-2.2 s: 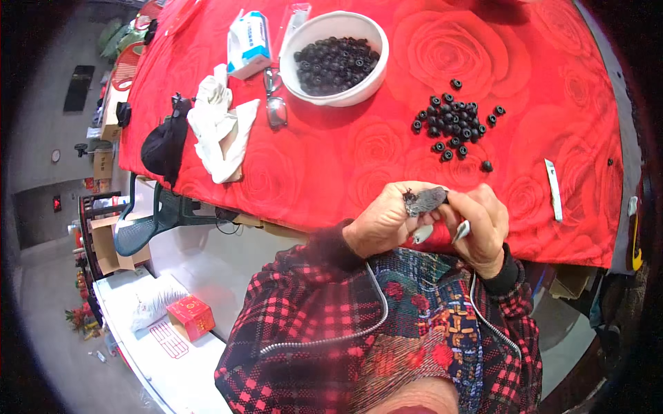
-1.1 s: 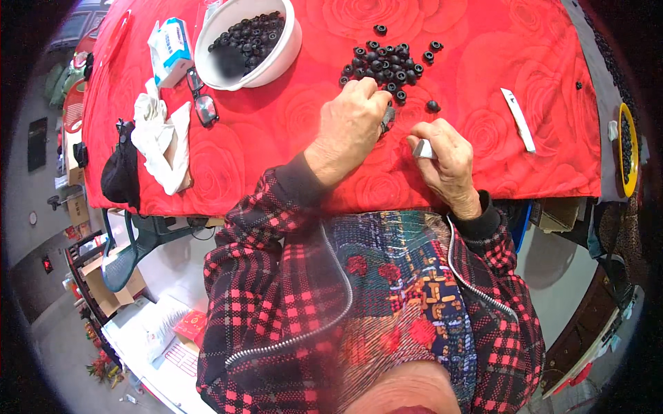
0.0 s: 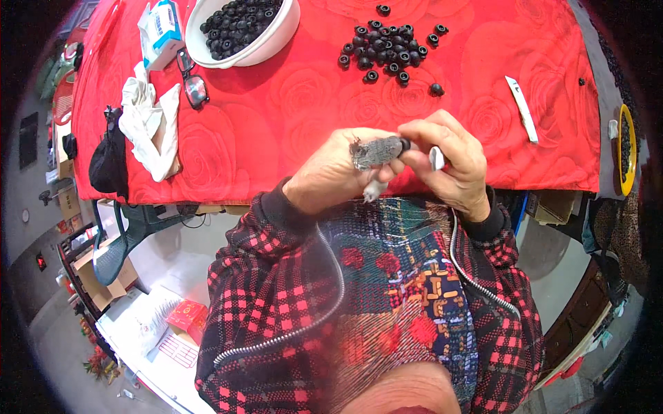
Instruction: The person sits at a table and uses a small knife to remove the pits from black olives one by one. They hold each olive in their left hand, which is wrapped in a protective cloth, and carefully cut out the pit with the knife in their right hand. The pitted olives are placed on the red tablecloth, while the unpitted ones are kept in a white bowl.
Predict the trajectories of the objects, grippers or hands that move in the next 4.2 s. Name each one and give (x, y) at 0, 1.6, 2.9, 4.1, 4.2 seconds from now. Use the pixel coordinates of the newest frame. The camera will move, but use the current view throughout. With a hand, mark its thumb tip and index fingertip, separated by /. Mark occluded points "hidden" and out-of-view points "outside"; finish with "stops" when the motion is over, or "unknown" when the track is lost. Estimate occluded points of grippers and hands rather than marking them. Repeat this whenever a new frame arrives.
small knife with white-wrapped handle: (436, 158) (413, 132) (417, 122) (407, 123) (407, 123)
black olive: (404, 145) (401, 139) (390, 119) (393, 133) (393, 133)
left hand: (394, 174)/(402, 159) (382, 147)/(398, 131) (382, 137)/(382, 108) (370, 134)/(392, 125) (370, 134)/(392, 126)
right hand: (404, 155)/(406, 133) (416, 142)/(411, 123) (389, 131)/(393, 112) (410, 129)/(405, 116) (410, 129)/(406, 116)

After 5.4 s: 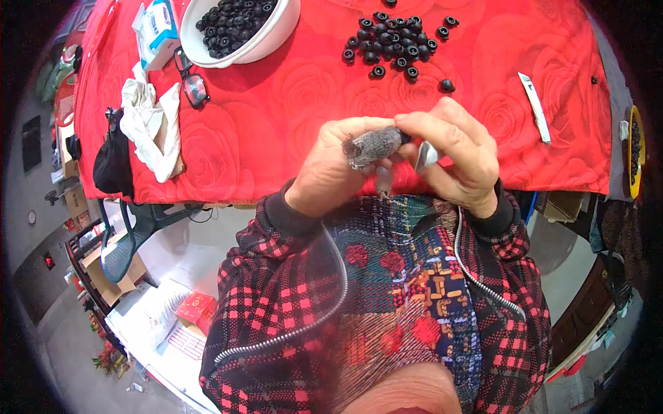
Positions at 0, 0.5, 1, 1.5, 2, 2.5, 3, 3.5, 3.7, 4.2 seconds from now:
small knife with white-wrapped handle: (426, 155) (437, 214) (433, 205) (447, 91) (448, 150) (454, 166) (461, 186) (438, 131) (430, 126) (426, 127)
black olive: (404, 136) (408, 152) (402, 153) hidden hidden hidden hidden hidden hidden hidden
black olive: (446, 85) (446, 85) (446, 85) (434, 98) (420, 114) (412, 128) (416, 147) (415, 139) stops
left hand: (391, 143)/(407, 129) (395, 186)/(408, 142) (383, 166)/(399, 144) (214, 34)/(205, 19) (374, 111)/(401, 96) (392, 130)/(408, 114) (399, 151)/(415, 136) (397, 144)/(413, 126) (396, 142)/(413, 125) (392, 139)/(411, 125)
right hand: (412, 155)/(407, 117) (425, 183)/(420, 157) (408, 167)/(415, 149) (447, 92)/(458, 81) (409, 125)/(424, 98) (406, 144)/(418, 112) (412, 158)/(421, 131) (442, 137)/(432, 121) (431, 133)/(427, 120) (428, 135)/(426, 123)

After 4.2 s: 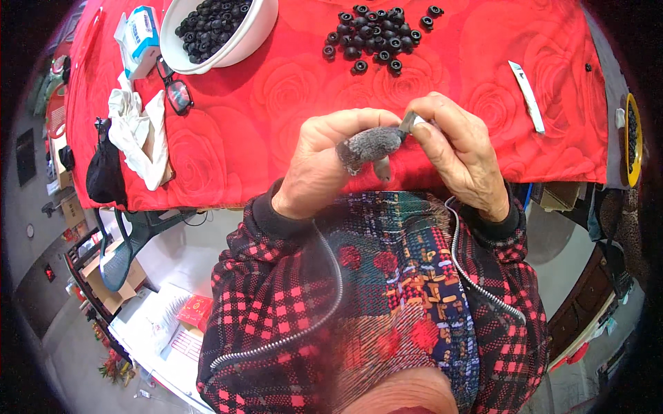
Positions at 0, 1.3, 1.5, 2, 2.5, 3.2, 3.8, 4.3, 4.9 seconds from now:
small knife with white-wrapped handle: (412, 122) (397, 106) (399, 104) (396, 107) (420, 119) (413, 123) (398, 113) (396, 128) (391, 148)
black olive: (399, 135) (386, 116) (388, 116) (386, 117) (383, 116) (389, 134) (387, 129) (387, 130) (382, 127)
left hand: (376, 137)/(396, 121) (365, 120)/(384, 105) (366, 119)/(384, 107) (366, 121)/(384, 108) (363, 120)/(380, 105) (364, 146)/(388, 120) (367, 138)/(387, 115) (359, 123)/(384, 118) (356, 121)/(382, 114)
right hand: (414, 130)/(412, 118) (400, 114)/(399, 105) (402, 112)/(401, 103) (400, 117)/(397, 107) (397, 132)/(396, 100) (422, 131)/(411, 109) (405, 117)/(400, 107) (401, 144)/(396, 132) (394, 148)/(381, 109)

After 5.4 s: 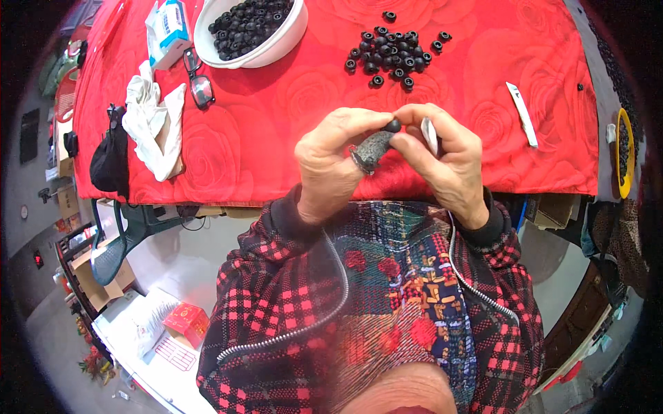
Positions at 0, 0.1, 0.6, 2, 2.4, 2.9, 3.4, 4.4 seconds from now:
small knife with white-wrapped handle: (429, 135) (428, 133) (434, 176) (414, 127) (387, 180) (416, 149) (429, 178) (412, 129)
black olive: (393, 126) (397, 128) (406, 161) (404, 137) (386, 110) (400, 128) (392, 125) (398, 126)
left hand: (386, 141)/(387, 116) (386, 142)/(388, 118) (395, 162)/(408, 160) (383, 136)/(403, 125) (375, 116)/(390, 110) (381, 122)/(404, 121) (373, 135)/(390, 117) (383, 135)/(396, 119)
right hand: (397, 141)/(400, 120) (393, 141)/(398, 121) (410, 177)/(399, 141) (421, 130)/(416, 122) (405, 165)/(400, 157) (401, 148)/(404, 114) (407, 170)/(416, 127) (416, 137)/(412, 123)

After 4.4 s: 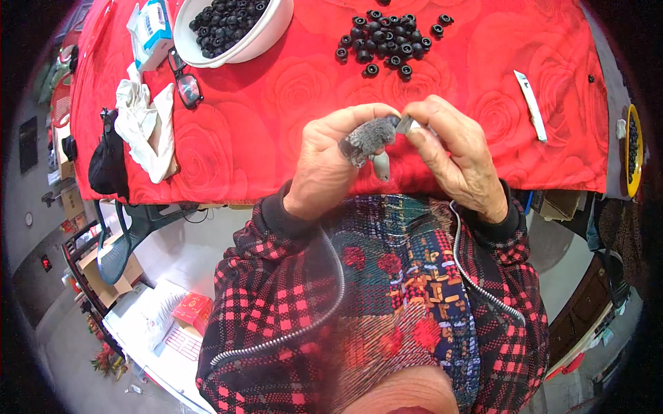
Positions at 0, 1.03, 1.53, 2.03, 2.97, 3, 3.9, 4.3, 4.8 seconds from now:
small knife with white-wrapped handle: (408, 124) (405, 114) (400, 143) (413, 159) (435, 122) (436, 120) (411, 108) stops
black olive: (393, 121) (392, 123) (384, 117) (369, 123) hidden hidden hidden hidden hidden
black olive: (371, 70) (371, 70) (371, 70) (371, 70) (373, 63) (374, 62) (395, 117) stops
left hand: (375, 133)/(391, 112) (371, 128)/(387, 115) (370, 114)/(386, 112) (339, 122)/(358, 109) (372, 74)/(371, 59) (372, 74)/(372, 59) (382, 121)/(396, 105) (380, 120)/(396, 107) (379, 117)/(394, 106)
right hand: (413, 133)/(409, 118) (409, 124)/(407, 109) (400, 144)/(391, 102) (410, 159)/(387, 122) (425, 129)/(423, 101) (425, 128)/(423, 99) (415, 119)/(410, 103) stops

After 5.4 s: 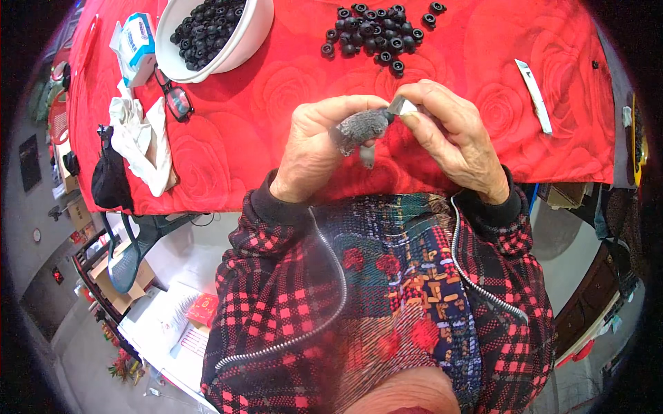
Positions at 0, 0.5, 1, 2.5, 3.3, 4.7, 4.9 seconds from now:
small knife with white-wrapped handle: (402, 106) (404, 102) (403, 102) (422, 189) (409, 126) (425, 156) (417, 173)
black olive: (386, 116) (389, 112) (390, 112) (394, 142) (399, 142) (391, 144) (386, 130)
left hand: (367, 118)/(385, 107) (370, 114)/(388, 105) (370, 115)/(387, 105) (370, 145)/(398, 133) (373, 143)/(398, 133) (375, 157)/(395, 141) (366, 139)/(389, 120)
right hand: (406, 116)/(401, 99) (406, 111)/(401, 95) (406, 112)/(399, 98) (396, 156)/(402, 131) (417, 136)/(406, 113) (404, 159)/(389, 129) (401, 151)/(389, 117)

